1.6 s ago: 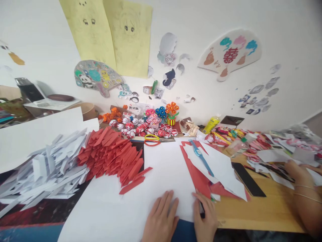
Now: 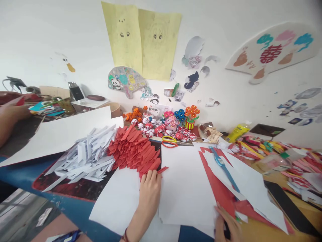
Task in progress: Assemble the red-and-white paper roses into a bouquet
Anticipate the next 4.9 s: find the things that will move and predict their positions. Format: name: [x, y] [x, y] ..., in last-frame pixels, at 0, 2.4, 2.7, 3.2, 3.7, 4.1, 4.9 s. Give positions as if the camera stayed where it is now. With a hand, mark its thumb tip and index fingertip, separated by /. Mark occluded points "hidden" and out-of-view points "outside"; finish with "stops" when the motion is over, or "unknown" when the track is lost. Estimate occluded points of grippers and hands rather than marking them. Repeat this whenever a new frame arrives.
folded red paper strip: [160, 171] [155, 164] [153, 169] stops
left hand: [159, 177]/[160, 179] [154, 172]/[156, 173] [191, 219]/[189, 205] [191, 226]/[188, 210] [185, 231]/[186, 226] [186, 229]/[187, 229] [174, 215]/[179, 207]

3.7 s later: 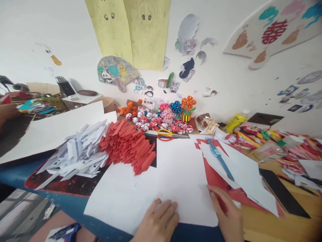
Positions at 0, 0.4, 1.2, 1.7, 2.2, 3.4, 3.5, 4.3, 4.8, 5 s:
left hand: [177, 221]/[178, 216] [178, 219]/[179, 219] [166, 207]/[172, 199] [171, 196]/[172, 200] [171, 191]/[172, 199] unknown
right hand: [213, 195]/[210, 189] [216, 196]/[214, 191] [207, 199]/[204, 194] [207, 199]/[204, 193] [208, 199]/[204, 194] [206, 189]/[199, 184] [202, 189]/[195, 180] [200, 189]/[193, 178] stops

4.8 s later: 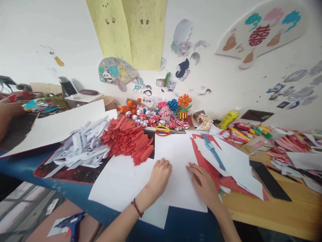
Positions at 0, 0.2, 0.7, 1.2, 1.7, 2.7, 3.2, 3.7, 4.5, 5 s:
left hand: [169, 168]/[169, 172] [168, 167]/[169, 170] [169, 167]/[169, 171] [167, 168]/[169, 170] [171, 168]/[170, 171] [192, 228]/[196, 215] [168, 188]/[172, 180] [163, 176]/[164, 176] [159, 171]/[162, 176] [157, 183]/[166, 174]
right hand: [193, 175]/[186, 168] [194, 175]/[186, 168] [194, 175]/[186, 168] [181, 160]/[183, 163] [175, 154]/[179, 159] stops

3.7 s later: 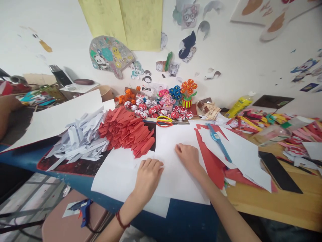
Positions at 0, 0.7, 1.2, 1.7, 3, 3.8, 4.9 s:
white paper sheet: [179, 164] [179, 164] [179, 164] [179, 164] [179, 164] [179, 164] [183, 154]
left hand: [164, 170]/[165, 169] [160, 164]/[163, 169] [157, 177]/[167, 167] outside [216, 234]/[213, 209] unknown
right hand: [178, 146]/[181, 151] [178, 146]/[180, 151] [178, 146]/[180, 151] [178, 147]/[180, 151] [181, 145]/[183, 152] [180, 146]/[183, 154] [221, 156]/[216, 146]

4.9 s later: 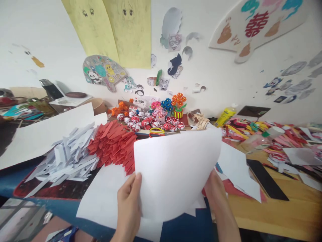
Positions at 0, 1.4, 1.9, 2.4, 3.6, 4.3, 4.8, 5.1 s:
white paper sheet: [174, 171] [177, 178] [178, 168] [173, 177] [176, 180] [172, 174] [169, 173] [169, 176]
left hand: [141, 177]/[146, 182] [135, 156]/[136, 158] unknown
right hand: [210, 170]/[205, 159] [210, 172]/[209, 169] [196, 141]/[196, 135] [193, 156]/[197, 146] [175, 162]/[172, 151] [180, 176]/[177, 163] [177, 177]/[174, 164] [185, 169]/[181, 158]

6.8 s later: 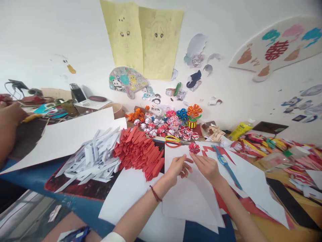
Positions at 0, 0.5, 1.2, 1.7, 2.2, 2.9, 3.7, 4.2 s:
red-and-white paper rose: hidden hidden [166, 125] [213, 143] [197, 158] [187, 144] stops
red-and-white paper rose: hidden hidden hidden hidden hidden [150, 121] [156, 104] [225, 135]
left hand: [186, 154]/[193, 163] [187, 171]/[187, 171] [187, 172]/[189, 170] [186, 168]/[187, 169] [189, 170]/[187, 170] [184, 177]/[185, 168] [183, 176]/[185, 168] [185, 174]/[186, 169]
right hand: [195, 159]/[189, 155] [179, 153]/[171, 150] [165, 128]/[166, 124] [215, 146]/[208, 137] [202, 161]/[192, 152] [157, 125]/[149, 122] [156, 109]/[159, 100] [229, 135]/[216, 130]

